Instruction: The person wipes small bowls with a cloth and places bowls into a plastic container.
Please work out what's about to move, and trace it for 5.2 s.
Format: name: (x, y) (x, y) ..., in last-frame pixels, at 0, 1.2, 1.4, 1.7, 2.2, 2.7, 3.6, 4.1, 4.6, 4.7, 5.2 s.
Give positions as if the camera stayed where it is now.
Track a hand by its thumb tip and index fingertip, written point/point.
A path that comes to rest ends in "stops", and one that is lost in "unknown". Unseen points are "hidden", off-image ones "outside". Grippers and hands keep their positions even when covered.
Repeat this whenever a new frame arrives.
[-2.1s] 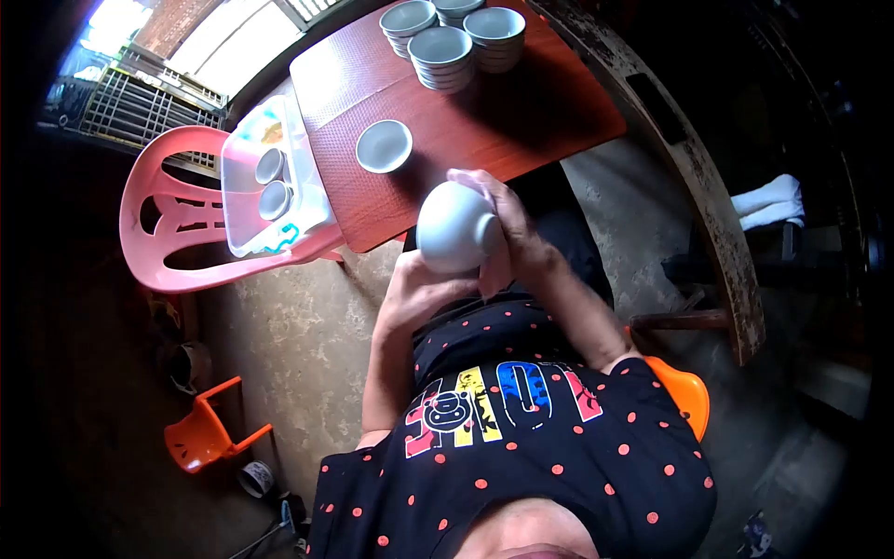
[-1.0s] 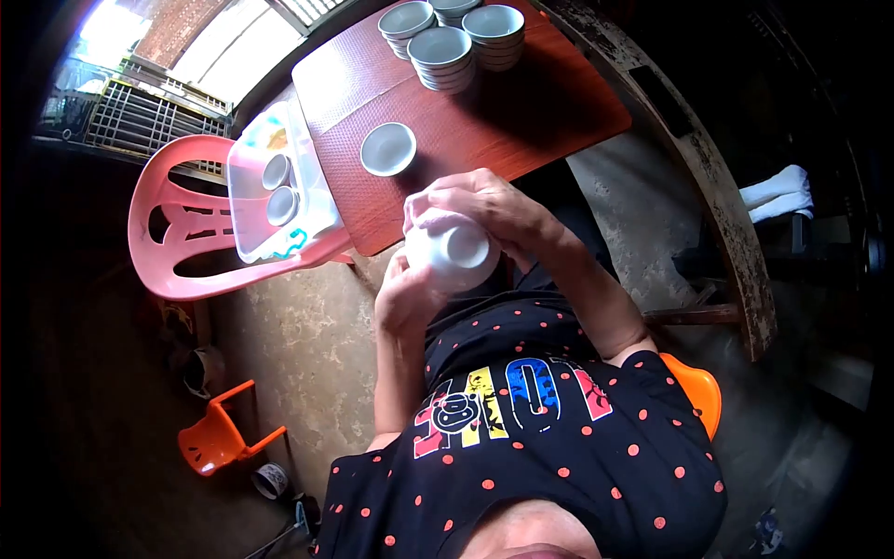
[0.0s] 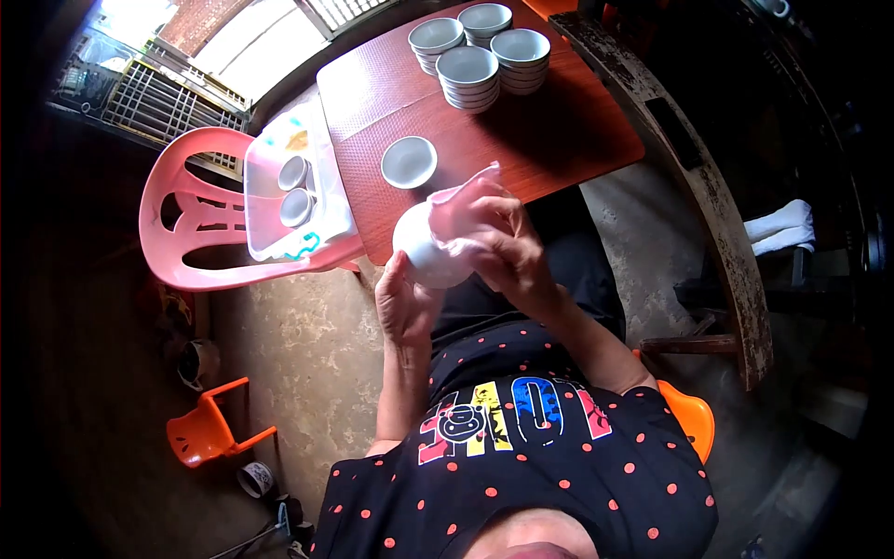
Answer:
small white bowl: (432, 245) (497, 247) (471, 270) (445, 262) (444, 274) (468, 280) (450, 258) (417, 240) (456, 248) (448, 252) (473, 263)
pink cloth: (462, 214) (476, 228) (464, 243) (444, 235) (427, 236) (439, 260) (442, 215) (445, 238) (436, 215) (446, 230) (472, 224)
left hand: (391, 255)/(416, 226) (504, 304)/(506, 278) (446, 271)/(469, 246) (423, 261)/(450, 239) (420, 268)/(452, 240) (434, 282)/(459, 240) (429, 269)/(450, 234) (404, 246)/(415, 223) (463, 287)/(469, 271) (460, 284)/(466, 267) (472, 288)/(474, 269)
right hand: (475, 249)/(464, 230) (498, 205)/(463, 218) (474, 229)/(449, 233) (453, 257)/(447, 232) (450, 211)/(423, 225) (440, 235)/(431, 250) (445, 205)/(425, 215) (441, 246)/(435, 216) (444, 222)/(419, 219) (435, 247)/(420, 232) (458, 234)/(461, 224)

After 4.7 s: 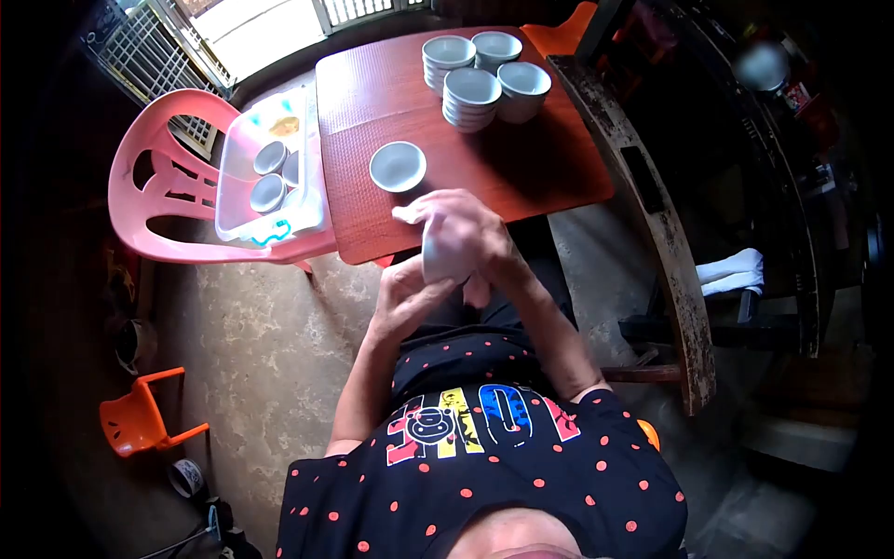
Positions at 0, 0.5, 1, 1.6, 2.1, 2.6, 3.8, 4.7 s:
small white bowl: (446, 253) (464, 268) (456, 280) (408, 253) (412, 264) (406, 257) (391, 226) (418, 205)
pink cloth: (450, 232) (470, 231) (441, 249) (423, 256) (425, 270) (422, 268) (398, 250) (410, 263)
left hand: (452, 286)/(457, 271) (460, 291)/(461, 274) (439, 264)/(446, 255) (371, 233)/(413, 222) (390, 236)/(414, 229) (384, 238)/(402, 223) (372, 203)/(379, 191) (399, 179)/(414, 173)
right hand: (438, 246)/(424, 230) (456, 238)/(458, 229) (442, 236)/(446, 244) (403, 300)/(397, 276) (410, 316)/(403, 276) (411, 307)/(394, 283) (403, 258)/(389, 244) (417, 264)/(410, 246)

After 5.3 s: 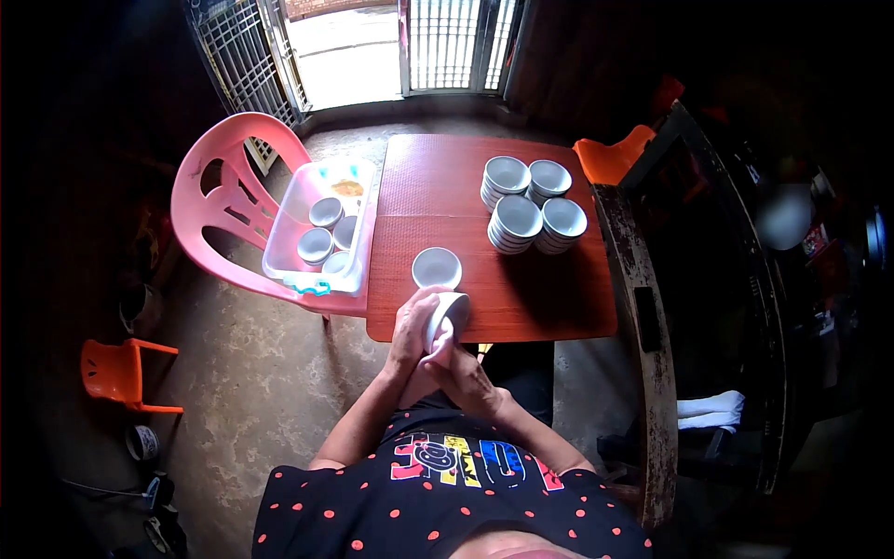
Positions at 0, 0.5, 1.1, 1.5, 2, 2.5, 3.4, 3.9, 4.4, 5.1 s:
small white bowl: (447, 320) (455, 311) (437, 316) (458, 311) (453, 309) (453, 317) (453, 319) (470, 312) (466, 325) (464, 340)
pink cloth: (430, 361) (442, 357) (472, 317) (442, 348) (433, 343) (430, 358) (453, 333) (482, 337) (485, 337) (476, 326)
left hand: (430, 298)/(447, 293) (449, 301)/(458, 285) (422, 280)/(456, 286) (453, 307)/(461, 288) (451, 302)/(458, 286) (451, 300)/(466, 292) (460, 315)/(462, 292) (466, 319)/(471, 288) (480, 357)/(481, 299) (473, 361)/(478, 340)
right hand: (427, 369)/(427, 343) (445, 351)/(447, 336) (460, 343)/(444, 326) (450, 355)/(445, 331) (441, 353)/(445, 329) (444, 361)/(445, 339) (443, 367)/(450, 343) (489, 326)/(480, 316) (501, 320)/(487, 312) (462, 348)/(469, 315)

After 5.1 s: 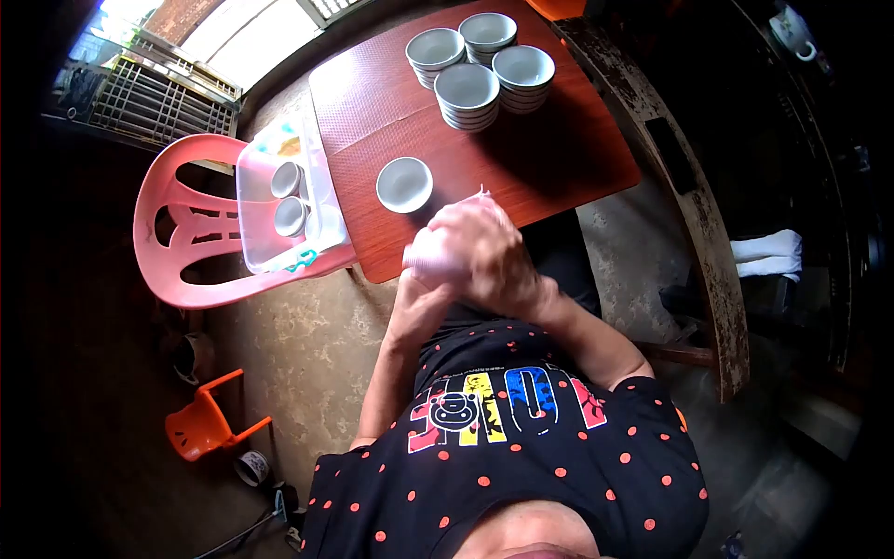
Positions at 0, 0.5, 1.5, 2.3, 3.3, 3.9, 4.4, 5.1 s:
small white bowl: (444, 260) (462, 254) (289, 198) (297, 182) (307, 189) stops
small white bowl: (404, 184) (404, 184) (404, 184) (404, 184) (404, 184) (404, 184) (404, 184) (480, 274)
pink cloth: (444, 243) (446, 208) (531, 275) (562, 279) (561, 277) (567, 278) (502, 228) (498, 263)
left hand: (461, 283)/(463, 252) (465, 289)/(468, 263) (302, 226)/(300, 217) (300, 199)/(307, 197) (299, 248)/(313, 241) (302, 247)/(319, 234) (399, 211)/(394, 184) (475, 299)/(479, 288)
right hand: (439, 275)/(430, 235) (459, 232)/(442, 220) (552, 245)/(519, 253) (580, 256)/(561, 256) (577, 254)/(559, 247) (585, 259)/(566, 256) (535, 202)/(508, 197) (474, 267)/(474, 249)

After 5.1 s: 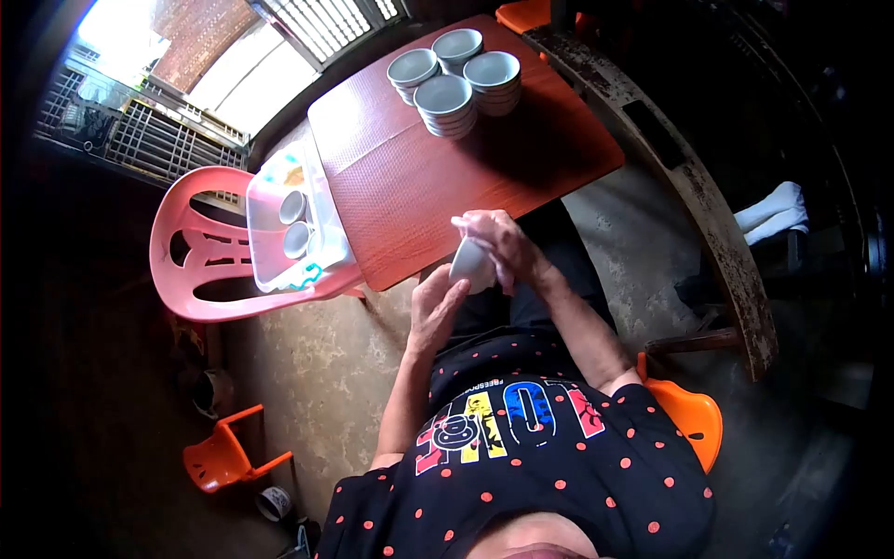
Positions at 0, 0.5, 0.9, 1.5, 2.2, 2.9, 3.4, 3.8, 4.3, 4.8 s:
small white bowl: (474, 264) (479, 279) (452, 263) (475, 288) (450, 272) (440, 292) (449, 299) (438, 304) (448, 305) (445, 293)
pink cloth: (483, 243) (454, 263) (455, 269) (445, 280) (457, 281) (417, 293) (427, 290) (399, 316) (418, 304) (424, 284)
left hand: (465, 282)/(470, 272) (465, 296)/(472, 289) (415, 276)/(439, 257) (468, 331)/(479, 300) (404, 281)/(433, 258) (419, 326)/(437, 284) (458, 339)/(460, 314) (452, 310)/(449, 295) (451, 330)/(456, 300) (425, 324)/(442, 286)
right hand: (461, 250)/(459, 232) (448, 272)/(446, 261) (442, 281)/(439, 260) (435, 286)/(447, 273) (448, 292)/(448, 270) (422, 295)/(409, 285) (421, 292)/(413, 291) (406, 316)/(400, 302) (417, 301)/(415, 298) (429, 278)/(407, 275)

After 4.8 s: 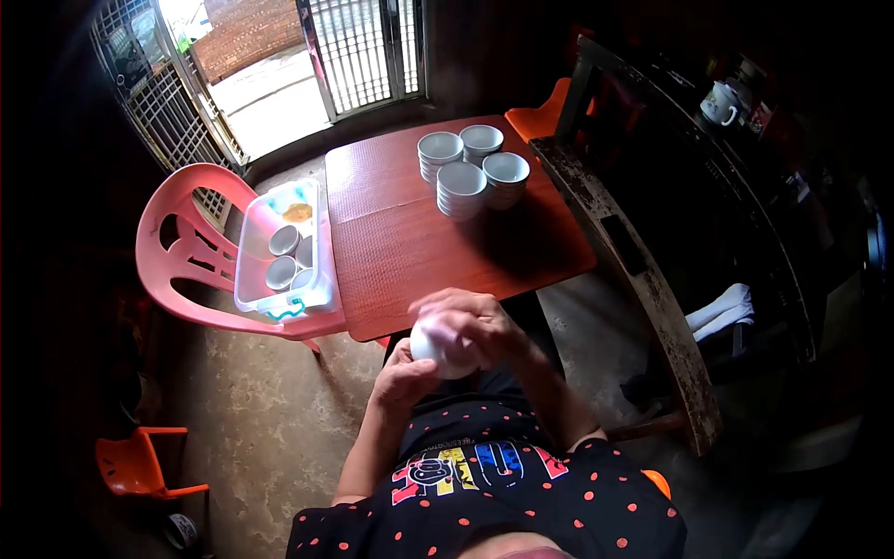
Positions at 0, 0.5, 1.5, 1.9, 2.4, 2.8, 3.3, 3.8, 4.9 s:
small white bowl: (441, 347) (438, 325) (441, 328) (439, 324) (419, 322) (442, 325) (431, 331) (425, 330) (429, 348)
pink cloth: (444, 327) (470, 314) (465, 309) (466, 315) (450, 332) (471, 319) (457, 313) (438, 327) (411, 343)
left hand: (431, 365)/(447, 337) (450, 363)/(453, 346) (446, 367)/(447, 340) (443, 360)/(444, 337) (409, 341)/(417, 315) (441, 367)/(440, 343) (417, 347)/(428, 322) (387, 342)/(418, 316) (448, 367)/(447, 356)
right hand: (452, 321)/(428, 317) (469, 296)/(442, 292) (471, 294)/(444, 288) (481, 294)/(454, 286) (436, 319)/(420, 294) (480, 296)/(452, 282) (441, 327)/(431, 308) (436, 351)/(429, 327) (416, 349)/(416, 334)

